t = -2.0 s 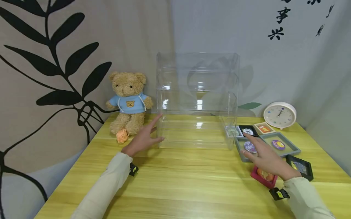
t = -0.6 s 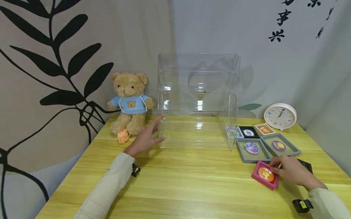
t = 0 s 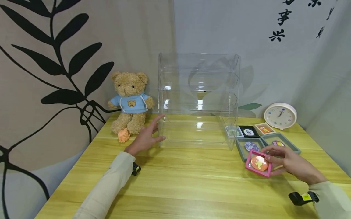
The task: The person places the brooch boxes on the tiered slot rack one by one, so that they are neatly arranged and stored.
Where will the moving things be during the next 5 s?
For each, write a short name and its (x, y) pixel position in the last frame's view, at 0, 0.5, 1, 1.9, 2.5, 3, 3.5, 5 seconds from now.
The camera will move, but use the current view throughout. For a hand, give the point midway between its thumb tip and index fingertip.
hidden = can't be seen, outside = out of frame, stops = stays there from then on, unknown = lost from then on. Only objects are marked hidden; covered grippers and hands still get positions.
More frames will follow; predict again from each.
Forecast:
pink brooch box with orange badge: (259, 164) (248, 149) (233, 128) (219, 95) (207, 65) (196, 56) (192, 61) (180, 60)
right hand: (257, 155) (249, 142) (235, 121) (220, 86) (207, 59) (195, 52) (191, 57) (178, 58)

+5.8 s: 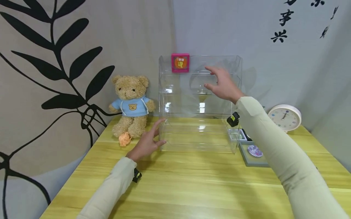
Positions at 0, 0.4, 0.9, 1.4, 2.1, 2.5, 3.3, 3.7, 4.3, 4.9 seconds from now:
black brooch box with gray-yellow badge: (303, 173) (303, 173) (303, 173) (303, 173) (303, 173) (305, 172) (307, 172) (299, 165) (287, 157) (275, 139)
right hand: (201, 76) (218, 95) (243, 114) (271, 135) (299, 159) unknown

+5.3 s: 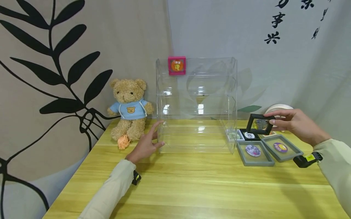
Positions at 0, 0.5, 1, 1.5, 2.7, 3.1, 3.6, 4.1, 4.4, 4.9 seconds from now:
black brooch box with gray-yellow badge: (261, 124) (249, 109) (236, 91) (217, 74) (205, 67) stops
right hand: (263, 119) (252, 103) (238, 85) (219, 68) (205, 63) (205, 62) (206, 63) (224, 63) (237, 74) (261, 97)

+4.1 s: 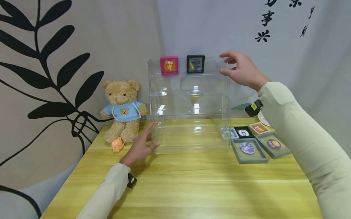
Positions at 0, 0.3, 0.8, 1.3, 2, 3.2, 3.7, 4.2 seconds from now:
right hand: (216, 63) (229, 73) (253, 95) (266, 118) (279, 135) unknown

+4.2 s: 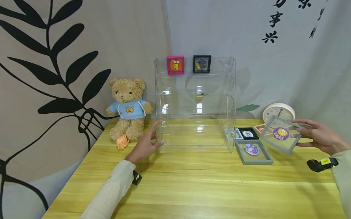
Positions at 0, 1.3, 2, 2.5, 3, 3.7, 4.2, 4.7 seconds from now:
gray brooch box with purple-yellow badge: hidden (230, 93) (200, 71) (190, 80) (186, 80) (183, 79) stops

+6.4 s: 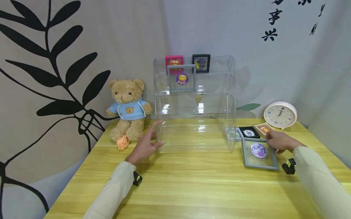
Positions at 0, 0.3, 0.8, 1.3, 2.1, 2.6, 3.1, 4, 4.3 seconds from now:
gray brooch box with lavender badge: (259, 153) (259, 149) (255, 130) (240, 90) (215, 69) (215, 77) stops
right hand: (263, 142) (261, 136) (258, 116) (243, 75) (218, 58) (217, 65) (215, 67) (222, 73) (221, 73)

